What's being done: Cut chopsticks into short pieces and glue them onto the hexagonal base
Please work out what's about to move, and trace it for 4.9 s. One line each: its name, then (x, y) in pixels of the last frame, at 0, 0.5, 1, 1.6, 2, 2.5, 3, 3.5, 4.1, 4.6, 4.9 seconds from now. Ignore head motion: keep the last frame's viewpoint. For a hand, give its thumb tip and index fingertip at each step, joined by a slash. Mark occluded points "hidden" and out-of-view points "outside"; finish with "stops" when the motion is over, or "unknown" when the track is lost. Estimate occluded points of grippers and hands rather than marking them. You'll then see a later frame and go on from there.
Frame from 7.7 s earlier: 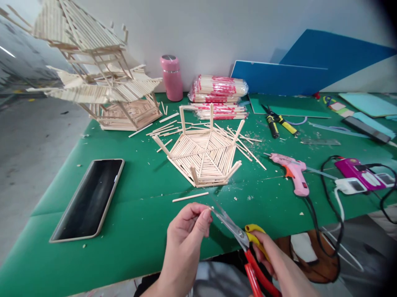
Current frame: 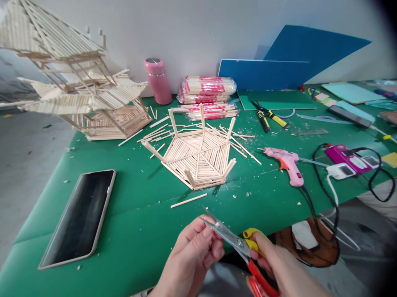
red and yellow handled scissors: (251, 257) (245, 251) (239, 242) (240, 245) stops
short chopstick piece: (215, 226) (208, 221) (203, 216) (204, 216) (205, 219) (204, 217) (204, 216) (205, 217) (206, 213) (207, 218) (207, 219)
left hand: (216, 229)/(216, 236) (213, 223)/(213, 232) (207, 217)/(206, 226) (208, 219)/(211, 230) (208, 221)/(210, 231) (206, 219)/(208, 229) (206, 219)/(206, 228) (206, 220)/(206, 229) (210, 220)/(212, 229) (209, 223)/(210, 230) (207, 223)/(209, 231)
right hand: (254, 284)/(244, 252) (252, 270)/(246, 260) (256, 262)/(247, 259) (244, 276)/(241, 252) (248, 277)/(244, 250) (245, 270)/(242, 241) (243, 270)/(244, 241) (244, 273)/(243, 242) (243, 271)/(239, 245) (241, 273)/(238, 239) (244, 270)/(240, 246)

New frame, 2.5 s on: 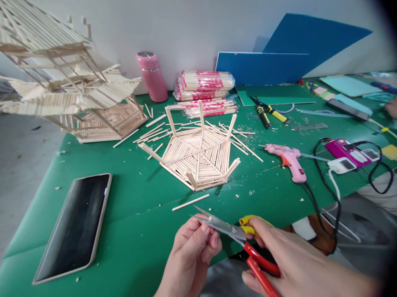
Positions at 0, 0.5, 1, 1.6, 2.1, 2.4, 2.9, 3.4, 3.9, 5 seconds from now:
red and yellow handled scissors: (248, 243) (248, 243) (249, 244) (249, 243) (248, 244) (248, 245) (248, 243) (245, 233) (289, 206) (267, 180)
short chopstick piece: (208, 220) (209, 220) (210, 221) (211, 216) (212, 222) (212, 223) (212, 217) (209, 213) (199, 213) (173, 202)
left hand: (211, 223)/(213, 233) (210, 222)/(211, 233) (211, 224)/(212, 233) (215, 223)/(217, 233) (214, 227)/(216, 234) (212, 228)/(215, 235) (216, 219)/(219, 227) (213, 213)/(217, 228) (201, 215)/(207, 223) (167, 201)/(169, 199)
right hand: (253, 273)/(248, 242) (251, 273)/(250, 241) (253, 277)/(249, 243) (252, 275)/(245, 247) (250, 277)/(244, 241) (252, 273)/(246, 247) (263, 266)/(251, 257) (257, 242)/(261, 258) (292, 216)/(285, 199) (226, 208)/(222, 210)

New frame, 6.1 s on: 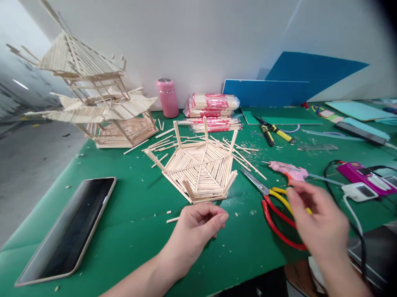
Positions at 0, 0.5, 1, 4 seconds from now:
pink hot glue gun: (293, 173) (300, 172) (298, 207) hidden
left hand: (229, 216)/(228, 224) (223, 215)/(223, 223) (220, 212)/(221, 220) (222, 214)/(220, 220)
right hand: (287, 195)/(288, 185) (299, 184)/(305, 186) (288, 231)/(281, 222) unknown

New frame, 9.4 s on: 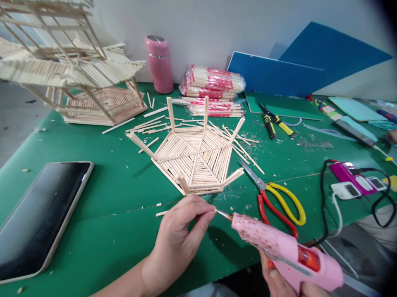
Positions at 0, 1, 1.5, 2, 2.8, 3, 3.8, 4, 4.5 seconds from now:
tiny chopstick offcut: (215, 210) (215, 209) (216, 209) (216, 208) (223, 199) (221, 197) (212, 204) stops
left hand: (210, 214)/(219, 216) (210, 212)/(217, 215) (211, 212)/(218, 216) (211, 212)/(217, 213) (220, 205)/(225, 205) (218, 202)/(223, 203) (207, 207)/(211, 209) (208, 207)/(213, 208) (209, 204)/(213, 205)

